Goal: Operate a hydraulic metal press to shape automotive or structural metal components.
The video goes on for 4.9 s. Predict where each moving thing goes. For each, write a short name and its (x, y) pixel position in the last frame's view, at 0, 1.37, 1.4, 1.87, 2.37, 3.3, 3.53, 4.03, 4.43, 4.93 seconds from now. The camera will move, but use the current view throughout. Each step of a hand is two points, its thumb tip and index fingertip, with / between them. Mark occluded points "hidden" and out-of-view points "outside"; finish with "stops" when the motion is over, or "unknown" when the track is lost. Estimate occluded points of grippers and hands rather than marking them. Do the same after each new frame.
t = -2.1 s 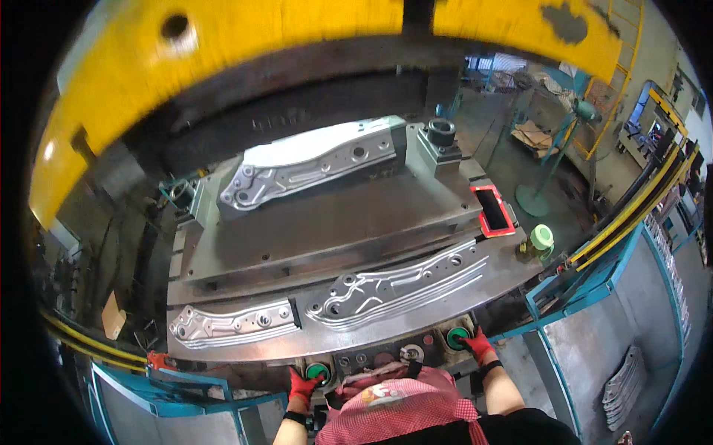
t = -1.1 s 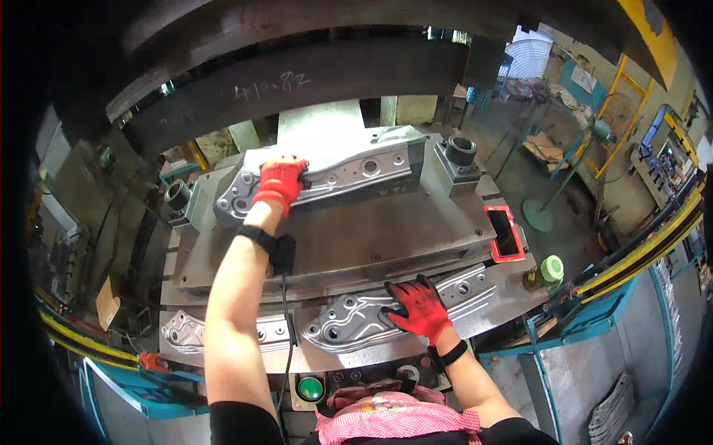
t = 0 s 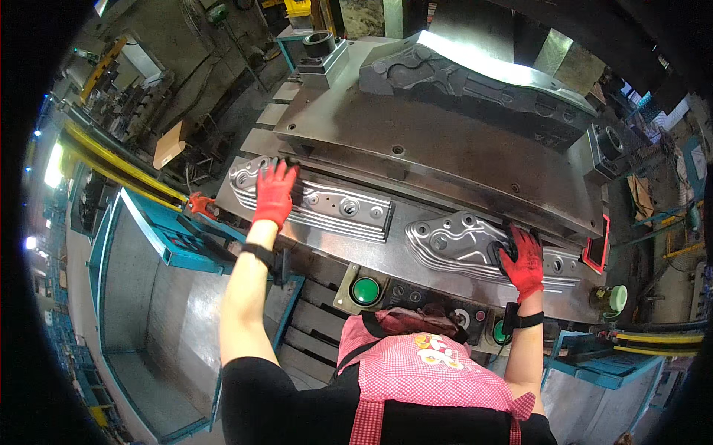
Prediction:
stamped silver metal bracket: (306, 199) (319, 202) (321, 201) (335, 196) (325, 201) stops
stamped silver metal bracket: (492, 247) (492, 247) (492, 247) (492, 247) (510, 252) (466, 95) stops
left hand: (288, 192)/(291, 164) (303, 197)/(274, 197) (302, 196)/(274, 196) (305, 197)/(274, 196) (315, 198)/(281, 198) (298, 281)/(268, 276) (333, 285)/(312, 277) (364, 297)/(333, 269) (361, 297)/(331, 267) (357, 293)/(330, 264)
right hand: (502, 252)/(514, 225) (495, 276)/(508, 231) (496, 280)/(507, 232) (509, 289)/(521, 238) (516, 287)/(524, 235) (467, 117)/(461, 66) (472, 115)/(475, 64) (526, 332)/(542, 333) (491, 332)/(512, 326) (489, 328)/(510, 324)

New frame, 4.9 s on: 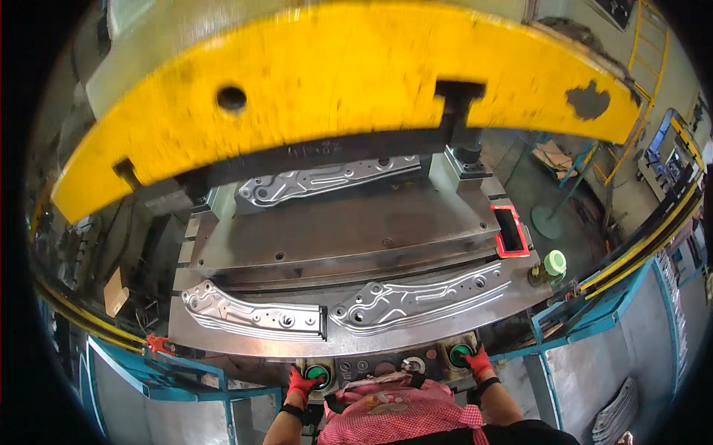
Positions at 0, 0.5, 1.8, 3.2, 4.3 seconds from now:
stamped silver metal bracket: (329, 177) (329, 177) (265, 266) (255, 309) (255, 309)
stamped silver metal bracket: (419, 298) (419, 298) (419, 298) (328, 177) (332, 177)
left hand: (322, 381)/(289, 366) (320, 379)/(289, 363) (232, 260)/(244, 247) (260, 371)/(238, 353) (326, 380)/(291, 364)
right hand: (459, 356)/(479, 342) (463, 353)/(480, 340) (427, 325)/(419, 277) (332, 191)/(309, 156) (463, 356)/(484, 339)

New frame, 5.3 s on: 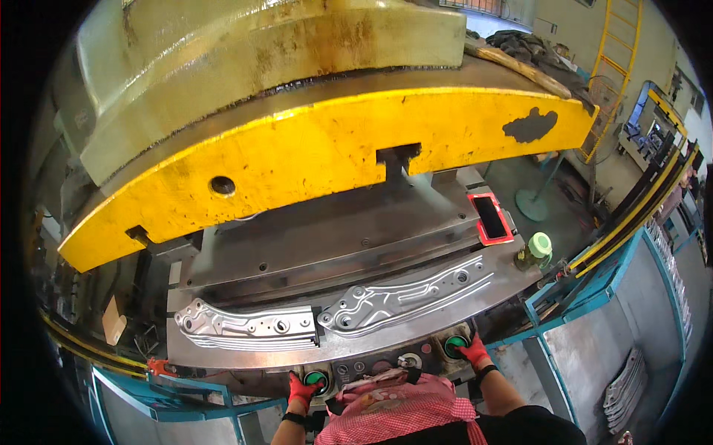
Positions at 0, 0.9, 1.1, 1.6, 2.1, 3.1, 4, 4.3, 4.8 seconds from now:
stamped silver metal bracket: (310, 182) (310, 182) (305, 184) (266, 279) (247, 313) (245, 322) stops
stamped silver metal bracket: (403, 294) (403, 294) (403, 294) (403, 294) (403, 294) (408, 290) (411, 292) (382, 225) (303, 184)
left hand: (323, 385)/(288, 371) (284, 229)/(274, 199) (297, 185)/(300, 164) (229, 277)/(242, 258) (229, 319)/(233, 300) (234, 322)/(203, 315) (230, 354)/(219, 359) (237, 382)/(226, 388) (262, 390)/(251, 395)
right hand: (455, 350)/(477, 330) (418, 319)/(403, 278) (415, 320)/(397, 278) (421, 320)/(405, 278) (426, 314)/(405, 274) (431, 313)/(414, 272) (431, 313)/(417, 271) (398, 253)/(381, 209) (309, 200)/(284, 166)

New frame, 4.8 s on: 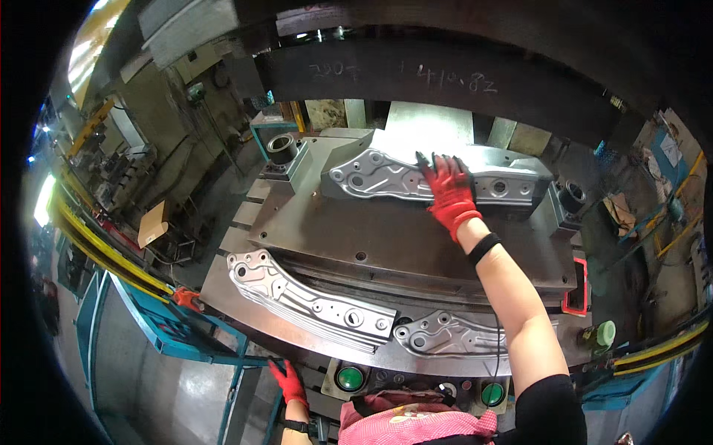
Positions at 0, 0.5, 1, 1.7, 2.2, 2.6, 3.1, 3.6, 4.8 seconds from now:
stamped silver metal bracket: (429, 181) (430, 182) (430, 182) (430, 182) (430, 182) (430, 182) (431, 181) (371, 226) (306, 293)
left hand: (288, 362)/(272, 359) (351, 373)/(322, 358) (349, 377)/(320, 352) unknown
right hand: (430, 201)/(421, 157) (524, 301)/(557, 275) (483, 395)/(511, 385) (483, 396)/(509, 385) (480, 393)/(507, 384) (534, 368)/(569, 355) (475, 362)/(490, 314) (478, 361)/(495, 318) (490, 357)/(494, 314)

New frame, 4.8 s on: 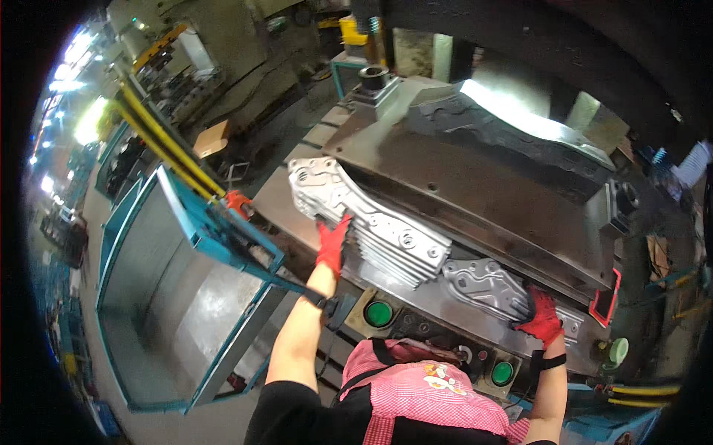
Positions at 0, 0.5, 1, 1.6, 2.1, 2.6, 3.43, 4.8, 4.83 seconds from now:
stamped silver metal bracket: (516, 296) (541, 181) (505, 144) (504, 143) (504, 143) (504, 143) (504, 143) (369, 206) (368, 210)
left hand: (347, 220)/(316, 219) (318, 254)/(294, 246) (329, 296)/(304, 282) (381, 319)/(353, 294) (375, 318)/(351, 289) (375, 318)/(352, 287) (329, 283)/(329, 272) (346, 194)/(366, 185) (351, 197)/(370, 187)
right hand: (515, 331)/(531, 289) (542, 213)/(558, 163) (510, 164)/(518, 115) (570, 346)/(594, 353) (490, 375)/(517, 373) (490, 375)/(516, 374) (546, 365)/(576, 365) (508, 327)/(531, 284) (508, 327)/(532, 284)

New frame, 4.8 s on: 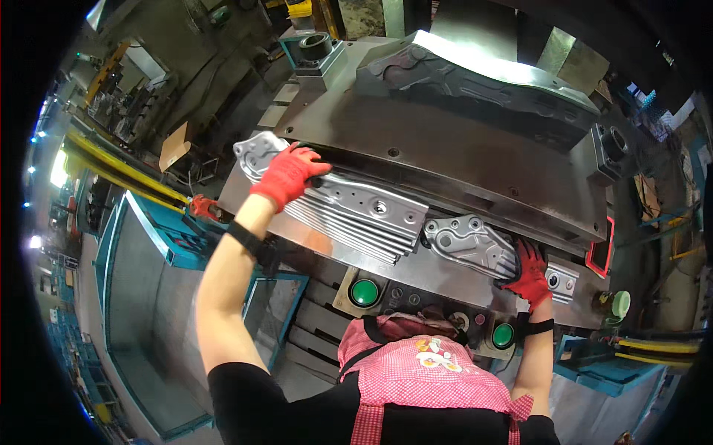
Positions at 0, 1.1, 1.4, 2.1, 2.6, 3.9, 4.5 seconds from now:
stamped silver metal bracket: (502, 255) (497, 105) (471, 94) stops
left hand: (307, 178)/(326, 163) (293, 233)/(266, 225) (289, 267)/(265, 261) (366, 295)/(337, 271) (361, 295)/(334, 266) (343, 223)/(349, 205) (455, 86)/(472, 73)
right hand: (501, 289)/(520, 242) (503, 133)/(507, 85) (478, 116)/(475, 63) (520, 336)/(539, 339) (490, 336)/(517, 333) (511, 302)/(547, 267) (489, 295)/(513, 251)

